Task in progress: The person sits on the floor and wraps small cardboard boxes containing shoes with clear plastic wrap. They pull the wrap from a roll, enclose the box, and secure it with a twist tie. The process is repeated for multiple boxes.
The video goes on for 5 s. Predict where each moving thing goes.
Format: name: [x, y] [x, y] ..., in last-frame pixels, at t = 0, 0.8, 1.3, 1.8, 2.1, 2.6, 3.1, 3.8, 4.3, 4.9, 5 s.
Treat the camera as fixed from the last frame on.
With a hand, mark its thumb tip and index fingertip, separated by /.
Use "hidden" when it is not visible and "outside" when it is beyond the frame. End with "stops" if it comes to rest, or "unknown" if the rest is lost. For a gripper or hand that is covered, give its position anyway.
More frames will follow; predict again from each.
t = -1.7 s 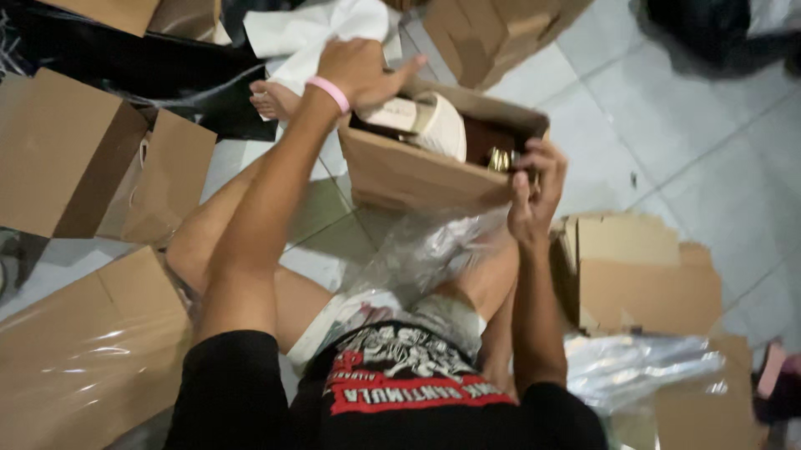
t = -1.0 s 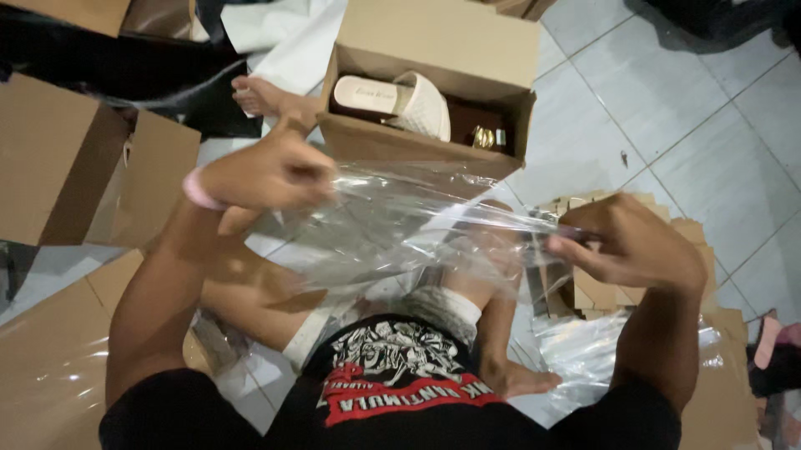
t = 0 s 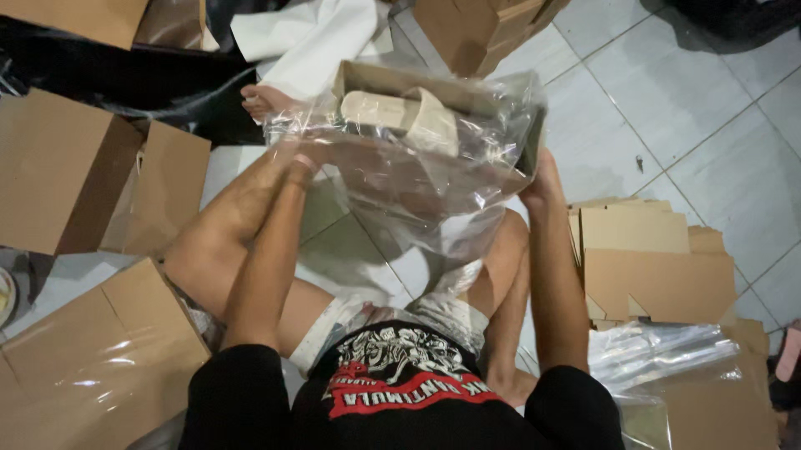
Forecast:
stack of cardboard shoe boxes: [436, 144] [436, 144] [430, 149] [431, 130] [388, 137] [365, 209] [363, 250] [387, 290] [417, 312] [448, 295] [448, 296]
clear plastic bag: [419, 162] [426, 137] [434, 153] [431, 130] [391, 150] [381, 203] [373, 254] [392, 296] [421, 311] [448, 294] [448, 296]
left hand: [324, 103]/[327, 120] [345, 156]/[341, 169] [348, 156]/[337, 168] [375, 191]/[352, 196] [355, 235]/[339, 216] [292, 92]/[299, 57] [326, 295]/[336, 284] [421, 374]/[397, 310] [458, 351]/[436, 302] outside/[431, 367] outside/[438, 366]
right hand: [526, 133]/[506, 130] [486, 155]/[476, 150] [470, 161]/[468, 158] [430, 196]/[434, 193] [433, 230]/[435, 224] [482, 195]/[486, 227] [461, 203]/[427, 189] [443, 411]/[425, 338] outside/[447, 392] [423, 312]/[446, 299] [420, 294]/[443, 287]

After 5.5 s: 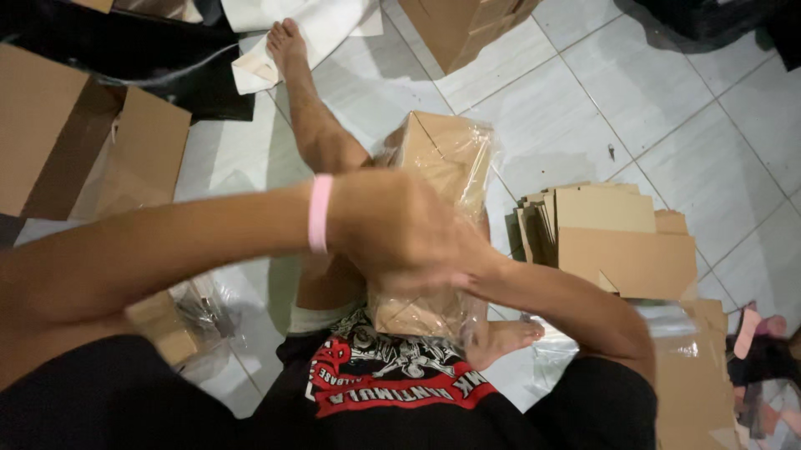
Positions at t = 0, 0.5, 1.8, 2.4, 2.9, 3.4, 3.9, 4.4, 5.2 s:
stack of cardboard shoe boxes: [432, 225] [426, 232] [425, 181] [420, 185] [426, 183] [418, 187] [427, 179] [413, 181] [400, 169]
clear plastic bag: [432, 225] [426, 232] [427, 181] [423, 186] [429, 184] [422, 194] [432, 188] [419, 184] [407, 171]
left hand: [451, 247]/[416, 239] [474, 254]/[456, 231] [412, 192]/[418, 177] [421, 201]/[421, 185] [429, 200]/[426, 183] [435, 173]/[422, 171] [390, 195]/[394, 186] [426, 192]/[438, 188] [389, 179]/[398, 165]
right hand: [406, 243]/[423, 236] [379, 263]/[343, 243] [442, 160]/[451, 145] [450, 205]/[433, 188] [447, 179]/[455, 190] [456, 203]/[451, 217] [462, 198]/[456, 221] [444, 178]/[443, 178] [419, 171]/[416, 164]

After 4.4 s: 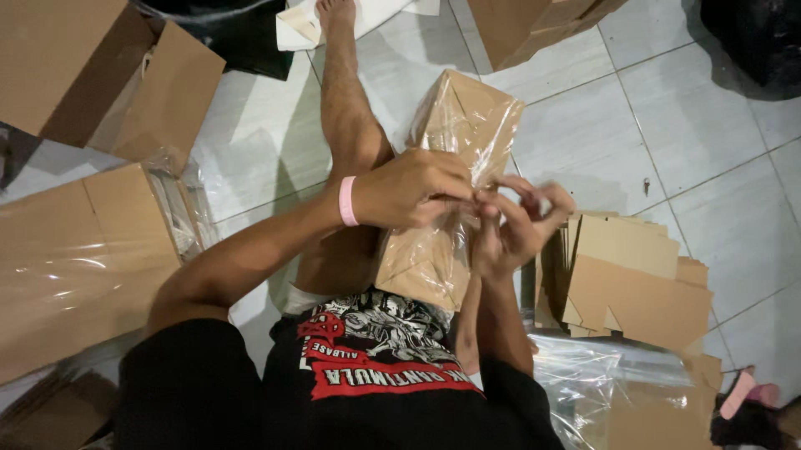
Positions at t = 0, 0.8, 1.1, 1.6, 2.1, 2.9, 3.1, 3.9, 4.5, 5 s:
stack of cardboard shoe boxes: [448, 190] [437, 175] [433, 172] [429, 166] [298, 157] outside [141, 226] stops
clear plastic bag: [453, 194] [444, 178] [439, 169] [432, 171] [282, 150] outside [157, 220] stops
clear plastic bag: hidden hidden hidden hidden hidden hidden hidden [646, 424] [679, 110] [583, 108]
left hand: [460, 204]/[473, 203] [424, 185]/[438, 172] [433, 163]/[436, 170] [395, 151]/[400, 150] [239, 153]/[216, 131] [11, 303]/outside [80, 248]/[5, 240] [492, 241]/[519, 251] [525, 198]/[558, 116] [534, 122]/[543, 82]
right hand: [482, 195]/[481, 194] [456, 180]/[455, 172] [442, 168]/[457, 150] [469, 177]/[477, 193] [424, 167]/[419, 173] [292, 242]/[275, 216] [518, 243]/[535, 236] [625, 433]/[627, 419] [663, 161]/[667, 135] [607, 117]/[604, 110]

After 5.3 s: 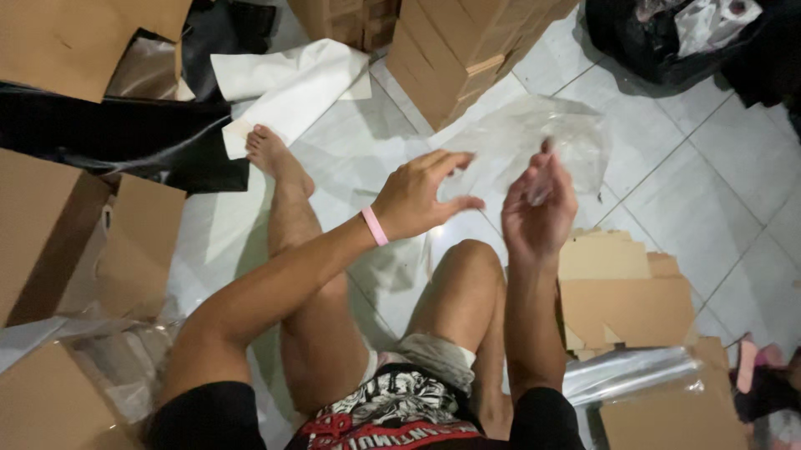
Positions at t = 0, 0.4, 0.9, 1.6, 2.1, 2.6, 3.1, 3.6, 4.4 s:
clear plastic bag: [526, 156] [512, 149] [435, 190] [496, 180] [529, 185] [463, 194] [435, 233] [432, 231] [399, 297]
left hand: [472, 191]/[466, 160] [456, 155]/[455, 159] [454, 182]/[447, 176] [408, 172]/[411, 149] [455, 195]/[471, 166] [453, 157]/[436, 159] [446, 197]/[447, 181] [421, 233]/[421, 210] [428, 57]/[435, 21]
right hand: [557, 162]/[548, 146] [591, 165]/[581, 125] [487, 165]/[485, 158] [591, 125]/[577, 134] [601, 152]/[592, 149] [532, 201]/[556, 182] [462, 258]/[455, 255] [468, 231]/[489, 222] [442, 147]/[478, 120]

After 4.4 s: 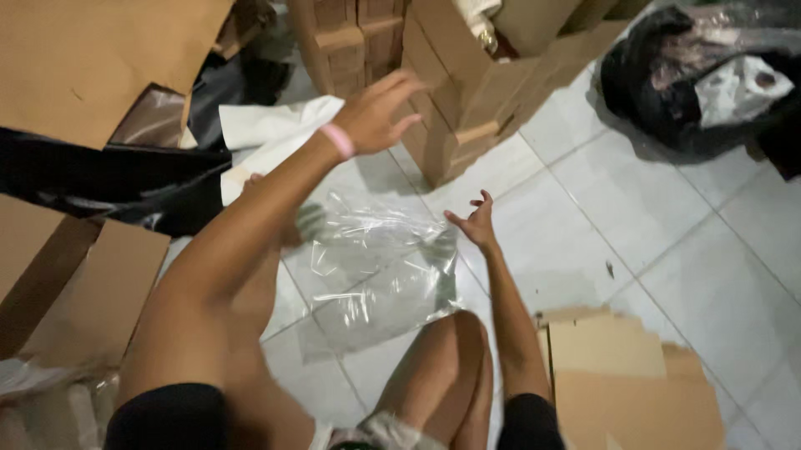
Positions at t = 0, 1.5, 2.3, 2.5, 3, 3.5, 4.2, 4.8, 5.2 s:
clear plastic bag: [379, 273] [379, 273] [379, 273] [379, 273] [404, 367] [397, 360] [461, 369] [380, 303] [403, 271]
stack of cardboard shoe boxes: [488, 81] [385, 232] [395, 251] [397, 259] [380, 271] [381, 266] [379, 271] [379, 271] [401, 243]
left hand: [413, 127]/[422, 94] [431, 319]/[439, 288] [281, 255]/[306, 227] [278, 266]/[304, 232] [321, 261]/[299, 247] [333, 207]/[326, 149] [465, 448]/[486, 375] [278, 206]/[277, 214] [303, 167]/[301, 172]
right hand: [434, 209]/[475, 184] [408, 303]/[407, 263] [466, 244]/[454, 237] [476, 251]/[463, 241] [460, 290]/[472, 256] [472, 282]/[468, 278] outside/[518, 385] [517, 274]/[523, 297] [494, 203]/[492, 220]

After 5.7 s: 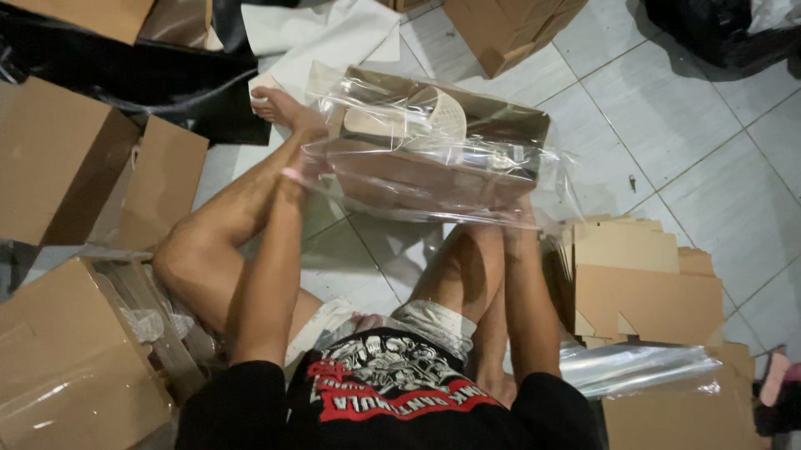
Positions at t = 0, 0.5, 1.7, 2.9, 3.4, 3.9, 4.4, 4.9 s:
clear plastic bag: [432, 156] [432, 161] [442, 156] [435, 141] [430, 124] [436, 118] [410, 138] [412, 165]
stack of cardboard shoe boxes: [438, 144] [438, 144] [438, 149] [427, 140] [428, 120] [434, 117] [409, 128] [412, 165]
left hand: [334, 122]/[339, 123] [344, 158]/[339, 150] [360, 181]/[318, 142] [358, 165]/[348, 159] [348, 174]/[336, 153] [348, 167]/[344, 169] [349, 203]/[341, 194] [344, 115]/[347, 107]
right hand: [494, 160]/[482, 161] [495, 165]/[483, 165] [471, 160]/[469, 157] [440, 193]/[447, 188] [438, 186]/[448, 183] [440, 189]/[469, 182] [416, 232]/[452, 199] [491, 219]/[492, 214]

